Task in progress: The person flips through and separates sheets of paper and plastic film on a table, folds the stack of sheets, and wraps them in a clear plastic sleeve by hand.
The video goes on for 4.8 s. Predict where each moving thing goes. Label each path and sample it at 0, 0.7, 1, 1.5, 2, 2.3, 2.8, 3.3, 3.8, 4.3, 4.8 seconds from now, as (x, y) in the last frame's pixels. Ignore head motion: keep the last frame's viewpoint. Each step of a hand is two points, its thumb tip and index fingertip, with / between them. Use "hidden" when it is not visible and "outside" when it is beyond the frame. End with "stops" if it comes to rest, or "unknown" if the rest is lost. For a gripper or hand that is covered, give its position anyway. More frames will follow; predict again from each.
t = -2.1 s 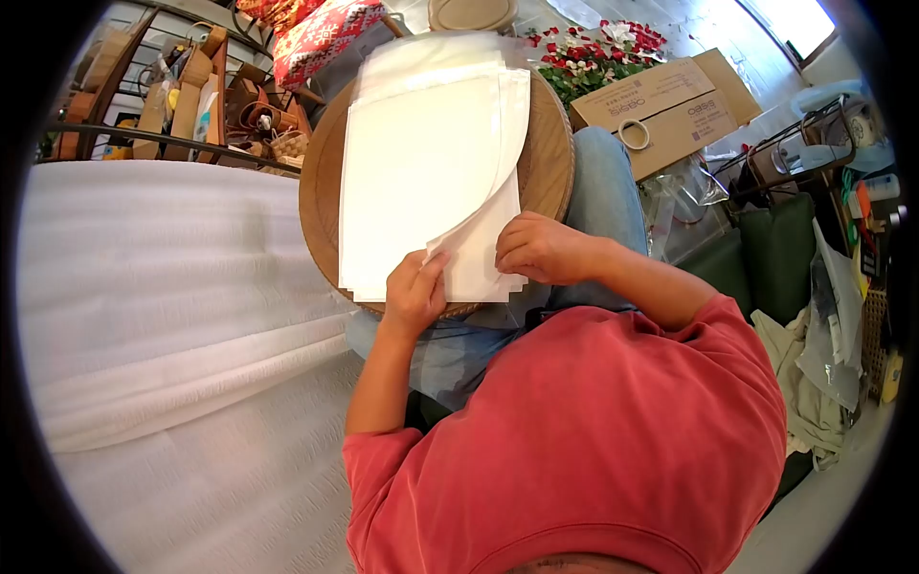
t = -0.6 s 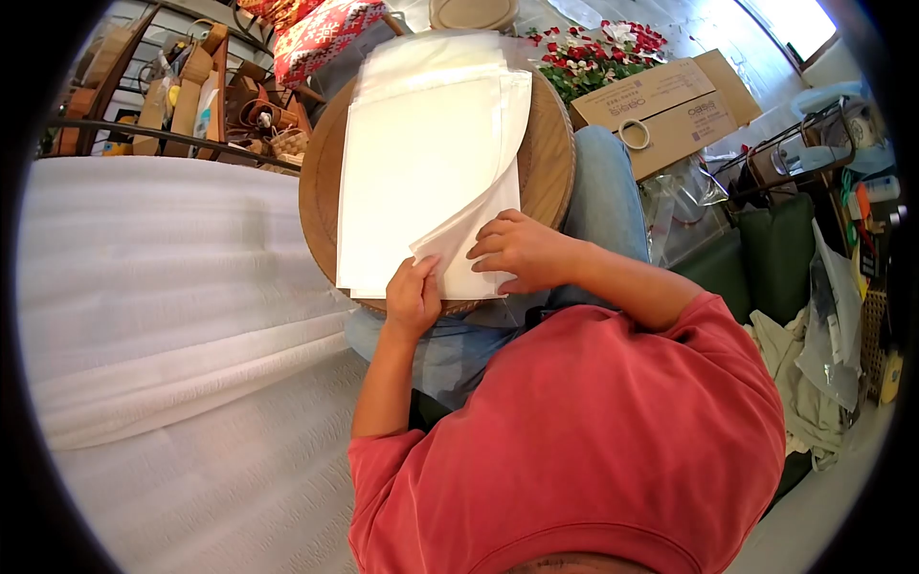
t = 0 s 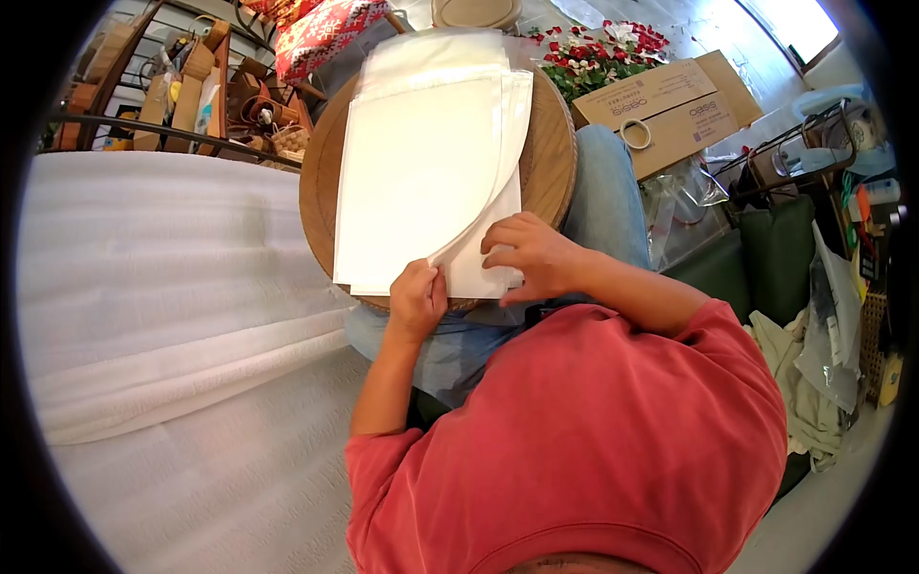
left hand: (442, 271)/(443, 263) (461, 280)/(461, 275) (453, 275)/(452, 275) (454, 276)/(452, 262) (461, 267)/(457, 263) (463, 269)/(471, 261) (468, 263)/(465, 258) (470, 263)/(470, 255) (461, 258)/(452, 255) (478, 266)/(471, 251) (444, 260)/(435, 248)
right hand: (506, 293)/(490, 268) (506, 264)/(500, 245) (528, 279)/(505, 252) (519, 271)/(496, 247) (515, 254)/(512, 232) (533, 263)/(517, 253) (513, 247)/(511, 231) (512, 261)/(493, 245) (523, 270)/(507, 253) (496, 248)/(493, 243) (504, 262)/(486, 241)

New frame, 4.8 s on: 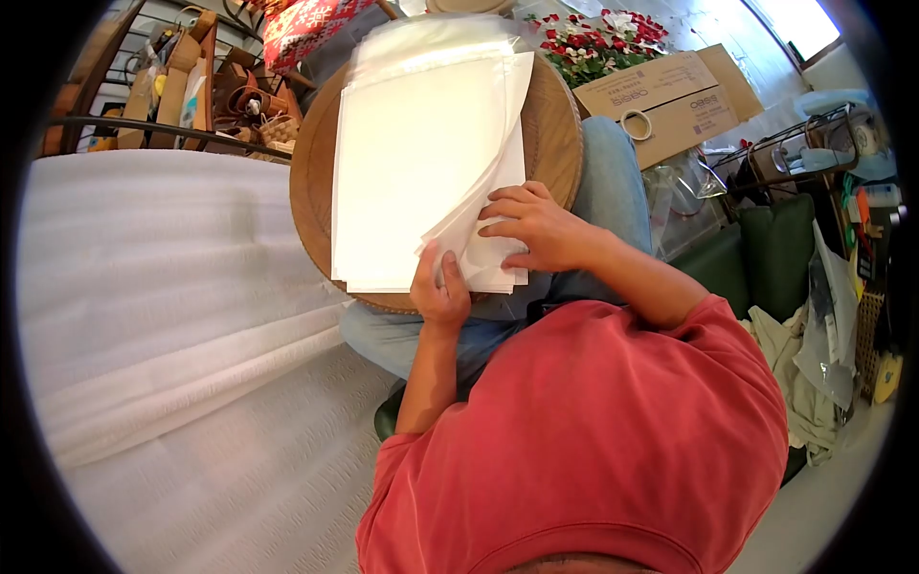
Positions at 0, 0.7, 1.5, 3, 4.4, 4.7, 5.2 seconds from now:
left hand: (447, 258)/(437, 246) (468, 255)/(460, 251) (465, 255)/(459, 249) (487, 286)/(471, 247) (465, 275)/(467, 244) (471, 282)/(466, 244) (448, 264)/(445, 236)
right hand: (508, 260)/(490, 238) (516, 255)/(510, 244) (520, 254)/(515, 234) (506, 269)/(489, 242) (508, 273)/(493, 245) (502, 265)/(491, 234) (520, 280)/(504, 257)

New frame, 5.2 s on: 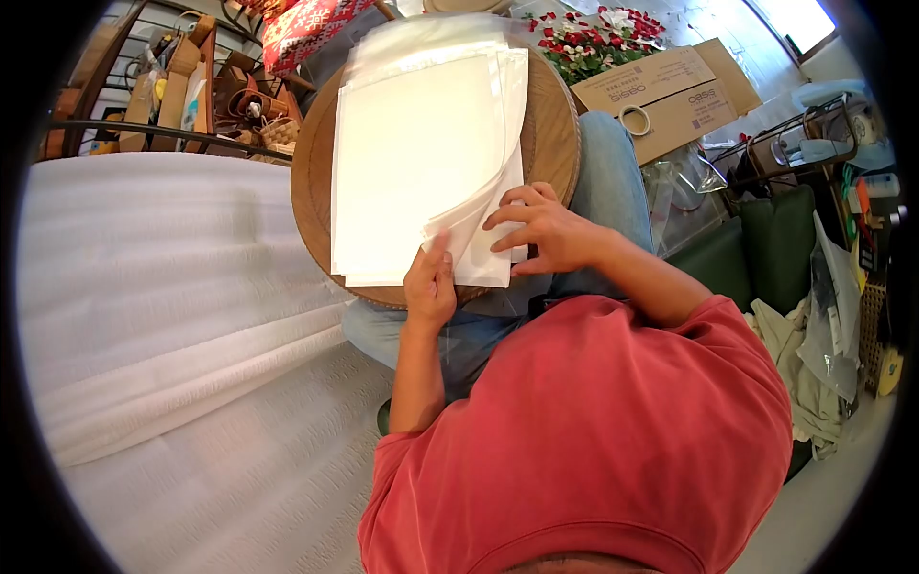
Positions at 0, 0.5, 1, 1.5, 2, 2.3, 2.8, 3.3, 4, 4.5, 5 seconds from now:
left hand: (447, 259)/(444, 232) (472, 267)/(467, 252) (445, 253)/(437, 256) (466, 261)/(450, 245) (446, 252)/(448, 234) (462, 252)/(460, 239) (442, 241)/(439, 238) (472, 254)/(475, 242) (464, 245)/(477, 233) (480, 250)/(475, 241) (465, 237)/(457, 240)
right hand: (519, 274)/(502, 252) (496, 260)/(495, 259) (513, 241)/(511, 229) (497, 250)/(491, 234) (501, 261)/(495, 258) (487, 247)/(485, 243) (533, 256)/(523, 250) (508, 246)/(504, 244) (522, 251)/(510, 220) (514, 237)/(509, 204) (527, 248)/(510, 217)

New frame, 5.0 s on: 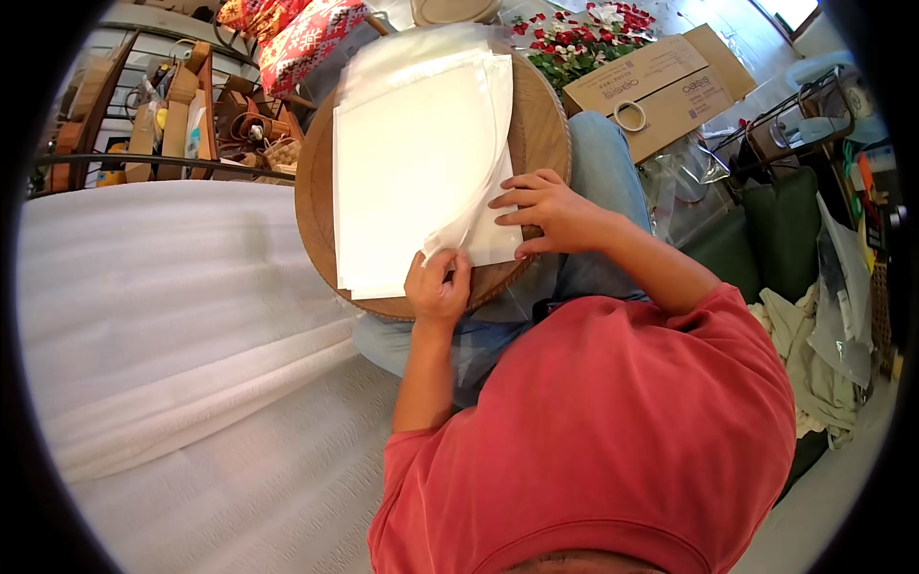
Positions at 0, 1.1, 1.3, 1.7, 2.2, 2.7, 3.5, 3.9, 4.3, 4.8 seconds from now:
left hand: (461, 247)/(453, 251) (461, 255)/(466, 234) (453, 249)/(457, 227) (455, 253)/(467, 235) (469, 241)/(464, 237) (464, 240)/(466, 231) (473, 245)/(471, 223) (460, 239)/(462, 221) (461, 238)/(467, 228) (469, 240)/(466, 219)
right hand: (523, 254)/(504, 225) (516, 213)/(518, 186) (522, 243)/(509, 213) (519, 240)/(513, 233) (512, 235)/(507, 223) (505, 244)/(502, 237) (503, 226)/(496, 181) (511, 236)/(499, 195) (500, 226)/(500, 171) (492, 227)/(502, 178)

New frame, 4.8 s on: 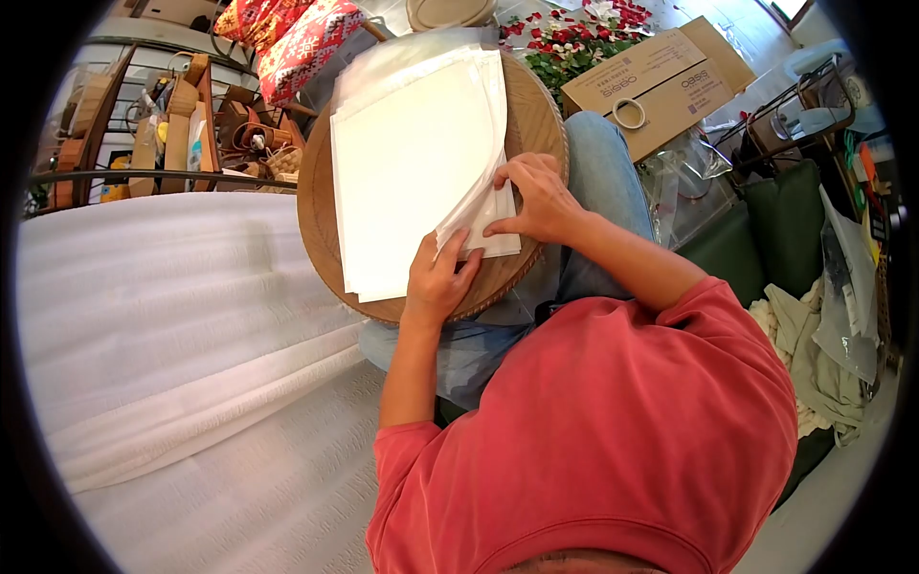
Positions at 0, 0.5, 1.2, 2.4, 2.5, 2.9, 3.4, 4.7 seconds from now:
stack of white sheets in clear plastic sleeves: (421, 162) (420, 162) (420, 161) (416, 158) (416, 159) (414, 159) (414, 159) (395, 172)
left hand: (469, 247)/(465, 226) (454, 238)/(454, 228) (452, 239)/(453, 229) (473, 256)/(462, 225) (469, 255)/(462, 225) (453, 248)/(457, 225) (464, 252)/(455, 221) (365, 256)/(332, 256)
right hand: (492, 233)/(500, 183) (509, 236)/(492, 189) (504, 240)/(491, 149) (495, 236)/(493, 141) (492, 235)/(493, 141) (501, 236)/(499, 143) (505, 205)/(513, 143) (441, 112)/(444, 95)

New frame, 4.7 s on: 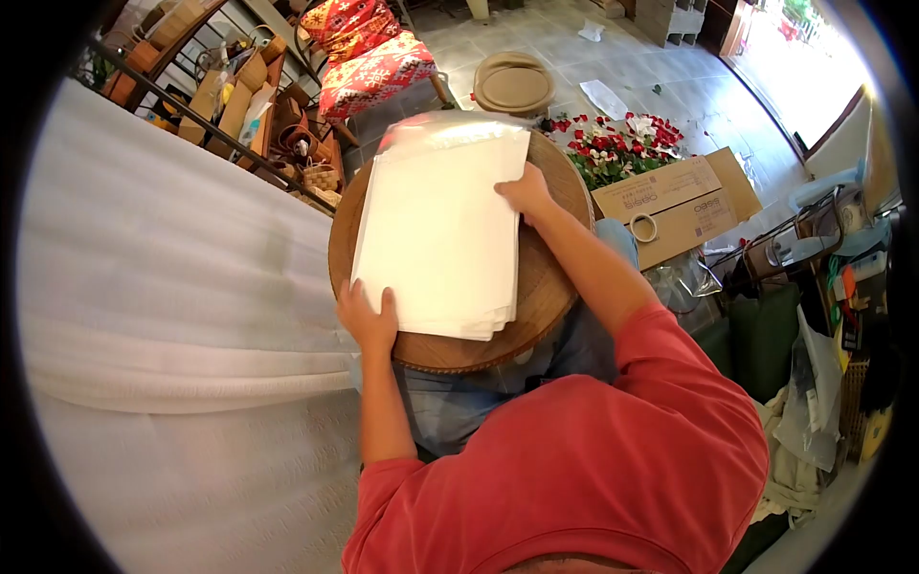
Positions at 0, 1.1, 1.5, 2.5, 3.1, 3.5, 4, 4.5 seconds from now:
stack of white sheets in clear plastic sleeves: (439, 225) (456, 268) (394, 190) (416, 172) (416, 167) (416, 183) (429, 194) (430, 191)
left hand: (388, 291)/(356, 280) (379, 342)/(378, 331) (330, 299)/(325, 290) (326, 281)/(316, 275) (330, 275)/(321, 268) (324, 265)/(316, 260) (332, 272)/(315, 258) (329, 273)/(314, 266)
right hand: (495, 186)/(500, 172) (555, 176)/(562, 180) (536, 122)/(539, 122) (558, 133)/(556, 128) (557, 126)/(556, 117) (568, 118)/(564, 109) (582, 133)/(579, 123) (590, 128)/(588, 118)

